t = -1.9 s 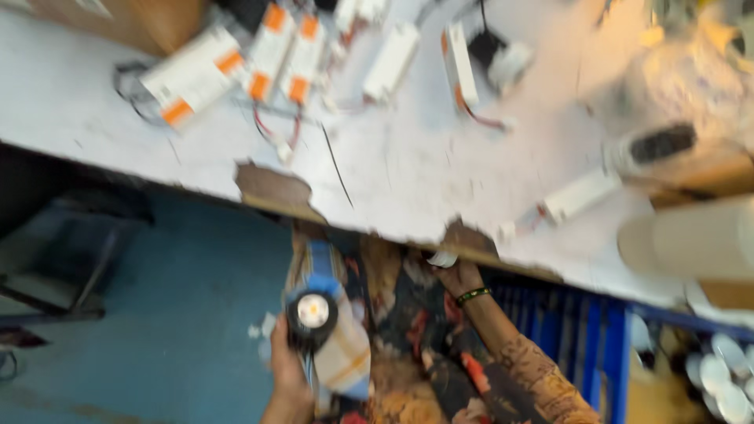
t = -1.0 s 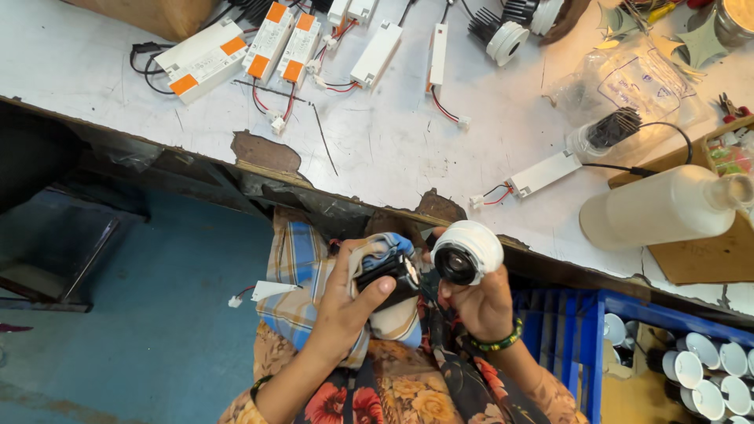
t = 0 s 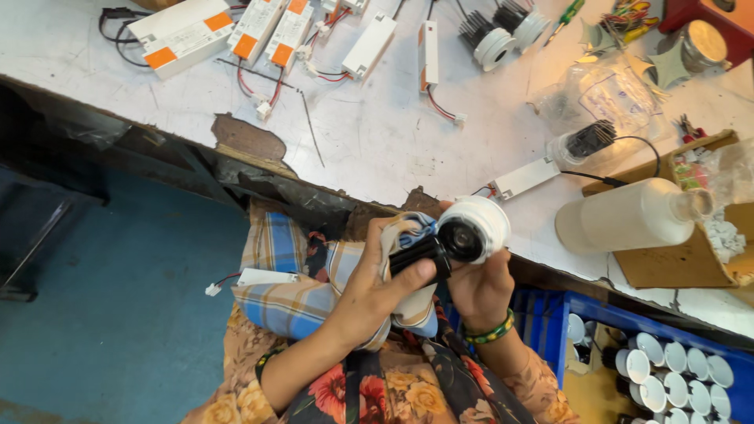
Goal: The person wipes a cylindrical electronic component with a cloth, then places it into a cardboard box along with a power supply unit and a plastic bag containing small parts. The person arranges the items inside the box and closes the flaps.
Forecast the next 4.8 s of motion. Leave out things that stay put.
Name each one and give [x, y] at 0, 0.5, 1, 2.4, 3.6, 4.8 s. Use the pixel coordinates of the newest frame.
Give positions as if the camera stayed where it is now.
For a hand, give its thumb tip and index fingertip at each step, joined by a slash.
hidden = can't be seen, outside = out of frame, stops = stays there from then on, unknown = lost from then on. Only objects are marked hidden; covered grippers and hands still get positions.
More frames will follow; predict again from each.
blue and beige plaid cloth: [309, 283] [318, 281] [323, 273] [382, 206] [446, 150] [444, 160]
black cylindrical LED heatsink: [418, 261] [433, 262] [450, 268] hidden [499, 50] outside
white round spotlight trim: [474, 230] [486, 236] [499, 242] [495, 194] [523, 18] outside
white and orange LED driver: [266, 278] [266, 278] [266, 278] hidden hidden [546, 214]
left hand: [428, 265]/[414, 228] [444, 288]/[417, 230] [452, 298]/[423, 243] [438, 233]/[444, 215] [495, 37]/[503, 41] [472, 7]/[464, 12]
right hand: [505, 251]/[469, 205] [509, 265]/[484, 206] [498, 291]/[492, 213] [524, 218]/[493, 179] [561, 85]/[582, 67] [506, 236]/[484, 222]

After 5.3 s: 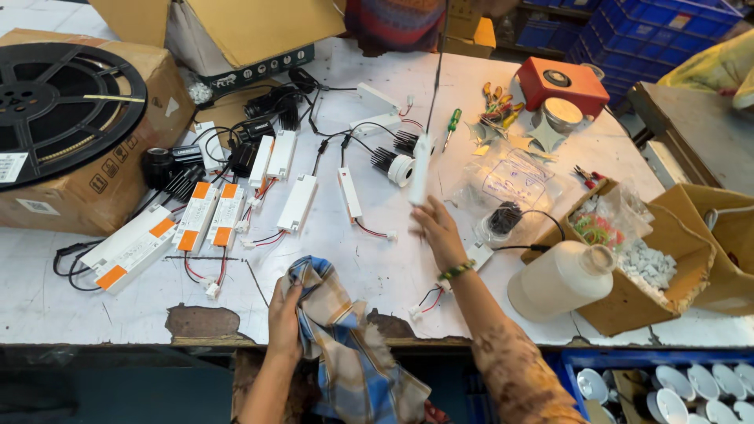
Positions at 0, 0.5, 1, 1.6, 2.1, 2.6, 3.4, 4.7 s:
blue and beige plaid cloth: [348, 347] [342, 356] [339, 366] stops
white and orange LED driver: [421, 168] [422, 123] [424, 73] stops
left hand: [297, 283]/[303, 272] [295, 290]/[301, 278] [295, 294]/[301, 285] stops
right hand: [417, 210]/[424, 197] [420, 303]/[432, 274] [394, 331]/[401, 299] [399, 334]/[402, 307] [397, 334]/[398, 310] stops

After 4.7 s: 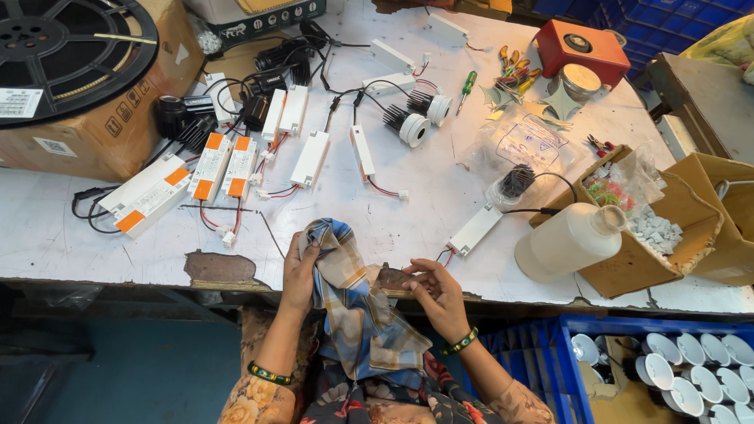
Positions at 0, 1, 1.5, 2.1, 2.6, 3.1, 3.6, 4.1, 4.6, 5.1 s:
blue and beige plaid cloth: [357, 306] [359, 308] [360, 310] [363, 302] [343, 280] [346, 276] [330, 242] [289, 269] [352, 287] [370, 276]
black and white LED spotlight: [406, 125] [406, 125] [406, 125] [406, 125] [420, 116] [413, 128] [399, 187] [360, 226] [383, 240] [396, 226]
left hand: [316, 241]/[322, 236] [318, 242]/[323, 233] [317, 244]/[322, 236] [317, 243]/[321, 237] [314, 252]/[314, 241] [333, 265]/[334, 254] [320, 188]/[324, 155] [318, 208]/[337, 173] [355, 216]/[344, 203] [375, 207]/[368, 195]
right hand: [414, 285]/[412, 262] [446, 253]/[456, 238] [443, 255]/[453, 240] [446, 256]/[455, 239] [420, 123]/[429, 101] [407, 133]/[421, 123] [413, 170]/[383, 179] [373, 207]/[350, 208] [404, 220]/[384, 218] [427, 226]/[410, 200]

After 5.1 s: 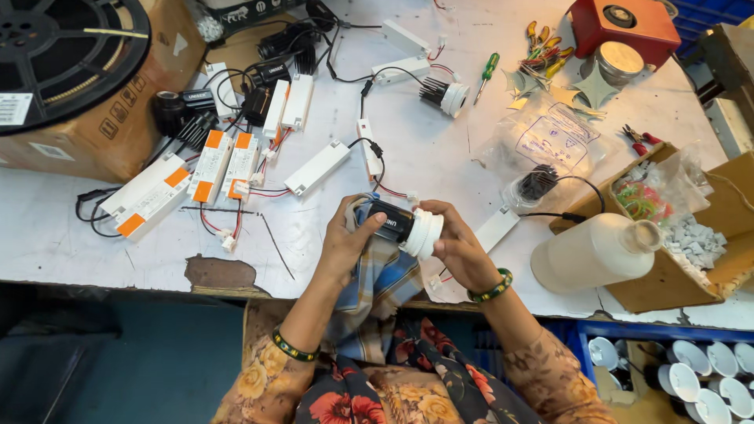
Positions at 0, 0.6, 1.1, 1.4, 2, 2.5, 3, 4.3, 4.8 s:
blue and beige plaid cloth: [377, 289] [378, 275] [391, 272] [386, 285] [353, 234] [356, 250] [364, 264] [353, 259] [370, 238]
black and white LED spotlight: [406, 228] [416, 227] [414, 215] [425, 206] [446, 189] [431, 190] [422, 189] [459, 190] [449, 195]
left hand: [384, 215]/[377, 198] [386, 221]/[370, 199] [371, 211]/[377, 205] [399, 233]/[382, 216] [422, 246]/[422, 210] [402, 238]/[412, 207] [400, 229]/[399, 200] [323, 193]/[334, 178] [421, 237]/[425, 209]
right hand: [440, 239]/[422, 206] [442, 245]/[425, 204] [445, 238]/[440, 196] [420, 226]/[414, 210] [440, 214]/[434, 197] [424, 214]/[419, 196] [430, 211]/[416, 189] [480, 201]/[444, 188] [451, 214]/[423, 193]

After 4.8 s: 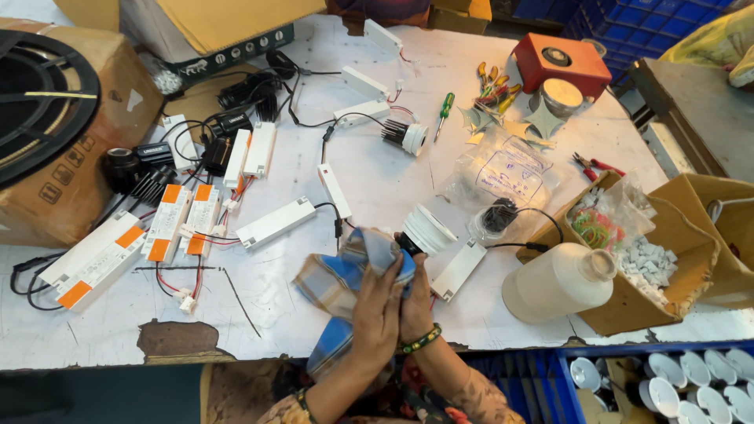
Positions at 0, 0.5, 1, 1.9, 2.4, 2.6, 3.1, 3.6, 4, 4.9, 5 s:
blue and beige plaid cloth: [345, 289] [369, 313] [333, 324] stops
black and white LED spotlight: [422, 236] [426, 234] [433, 243] [462, 295] [466, 297] [465, 293] [462, 290] [464, 289] [458, 290] [463, 284] [459, 284]
small clear plastic bag: hidden hidden hidden hidden hidden hidden hidden hidden [505, 176] [426, 191] [387, 212]
left hand: [396, 285]/[398, 256] [365, 268]/[371, 254] [292, 273]/[293, 257] [486, 231]/[492, 218] [517, 175]/[521, 171] [494, 155]/[501, 153] [504, 187]/[505, 164] [494, 195]/[500, 188] [494, 193]/[502, 185] [400, 172]/[403, 168] [374, 191]/[372, 185]
right hand: [425, 257]/[395, 236] [448, 240]/[405, 232] [469, 247]/[406, 249] [430, 305]/[438, 278] [440, 306]/[451, 280] [438, 306]/[447, 281] [435, 302]/[442, 276] [436, 300]/[444, 274] [437, 302]/[443, 283] [430, 305]/[443, 275] [424, 307]/[439, 267]

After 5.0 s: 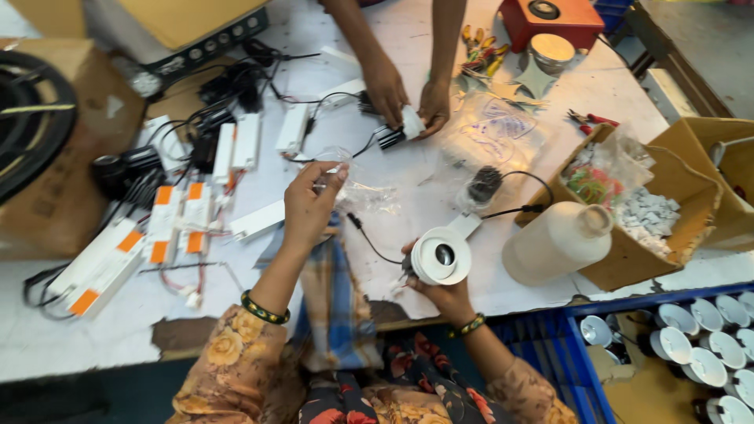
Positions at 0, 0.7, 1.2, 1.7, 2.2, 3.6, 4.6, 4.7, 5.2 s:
black and white LED spotlight: [439, 257] [358, 277] [362, 275] [334, 277] [361, 250] [355, 183] [467, 175] [472, 174] [462, 180]
small clear plastic bag: [359, 192] [312, 250] [298, 206] [323, 213] [356, 208] [356, 162] [463, 180] [463, 190] [458, 189]
left hand: [343, 173]/[342, 167] [309, 265]/[306, 255] [319, 235]/[326, 217] [340, 239]/[344, 230] [359, 265]/[363, 257] [337, 159]/[339, 156] [349, 280]/[354, 266] [334, 297]/[338, 282] [298, 285]/[264, 255]
right hand: [406, 283]/[418, 242] [340, 310]/[340, 269] [357, 314]/[366, 262] [347, 299]/[373, 233] [379, 254]/[383, 244] [372, 177]/[372, 169] [448, 182]/[459, 158] [452, 174]/[462, 156] [397, 287]/[402, 275]

